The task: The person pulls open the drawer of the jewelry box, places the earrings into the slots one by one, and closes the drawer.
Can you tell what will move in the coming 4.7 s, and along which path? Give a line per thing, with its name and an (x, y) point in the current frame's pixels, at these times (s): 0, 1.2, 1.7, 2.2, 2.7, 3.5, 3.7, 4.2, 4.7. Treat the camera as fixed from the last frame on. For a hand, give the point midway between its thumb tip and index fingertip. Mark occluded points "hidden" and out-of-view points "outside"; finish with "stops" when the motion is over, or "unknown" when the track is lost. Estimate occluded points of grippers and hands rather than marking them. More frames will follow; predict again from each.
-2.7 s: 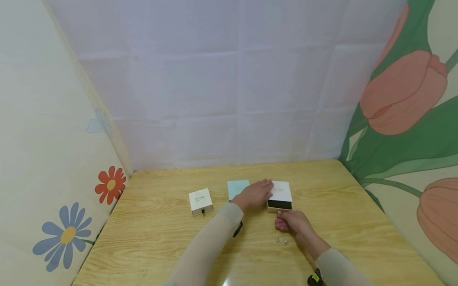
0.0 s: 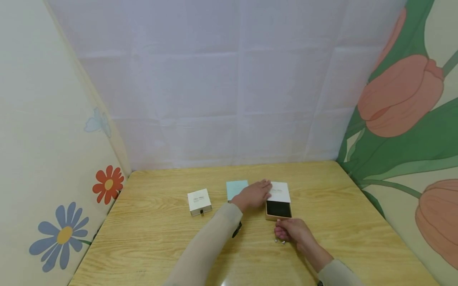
small silver stud earring: (283, 242) (283, 242) (283, 242) (283, 242) (282, 241) (284, 231) (284, 227) (285, 217) (285, 210)
right hand: (281, 227) (291, 233) (286, 242) (285, 244) (286, 245) (287, 235) (288, 231) (289, 221) (290, 213)

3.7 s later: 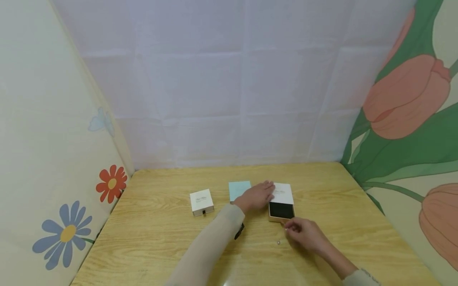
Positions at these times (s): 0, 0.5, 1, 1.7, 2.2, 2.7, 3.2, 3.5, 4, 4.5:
small silver stud earring: (287, 229) (288, 218) (288, 211) stops
right hand: (290, 233) (292, 223) (293, 215) stops

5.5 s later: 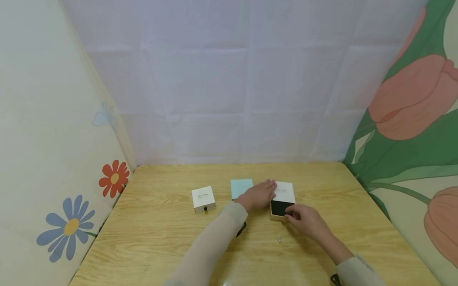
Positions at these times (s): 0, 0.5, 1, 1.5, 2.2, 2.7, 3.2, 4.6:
right hand: (290, 217) (291, 221) (287, 227) (284, 232) (281, 240) (281, 242) (281, 244) (285, 239)

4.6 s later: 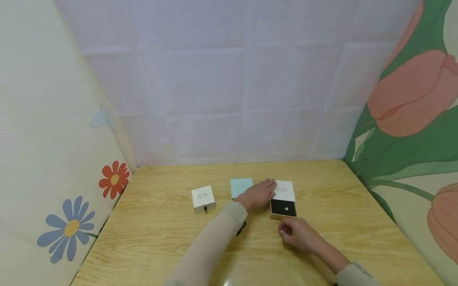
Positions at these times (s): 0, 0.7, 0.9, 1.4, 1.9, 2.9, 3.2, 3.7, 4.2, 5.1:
small silver stud earring: (281, 232) (281, 227) (280, 227) (278, 226) (277, 220) (280, 210) stops
right hand: (285, 237) (284, 231) (284, 231) (282, 231) (282, 222) (285, 212) stops

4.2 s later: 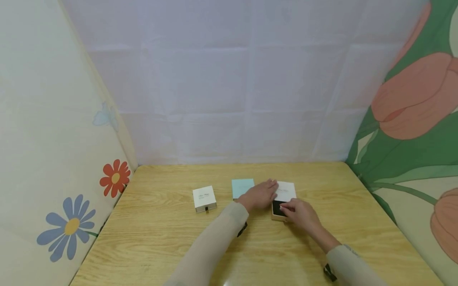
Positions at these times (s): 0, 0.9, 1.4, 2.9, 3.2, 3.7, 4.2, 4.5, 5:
right hand: (286, 210) (284, 212) (284, 212) (285, 213) (285, 213) (286, 211) (289, 209) (292, 211) (295, 219)

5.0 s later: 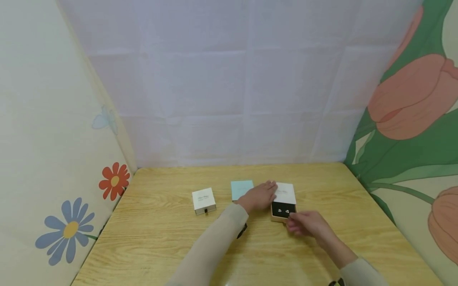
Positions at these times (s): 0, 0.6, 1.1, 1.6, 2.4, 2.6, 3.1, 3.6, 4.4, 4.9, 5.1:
right hand: (294, 220) (290, 229) (288, 226) (287, 226) (288, 224) (287, 223) (287, 223) (287, 222) (287, 220) stops

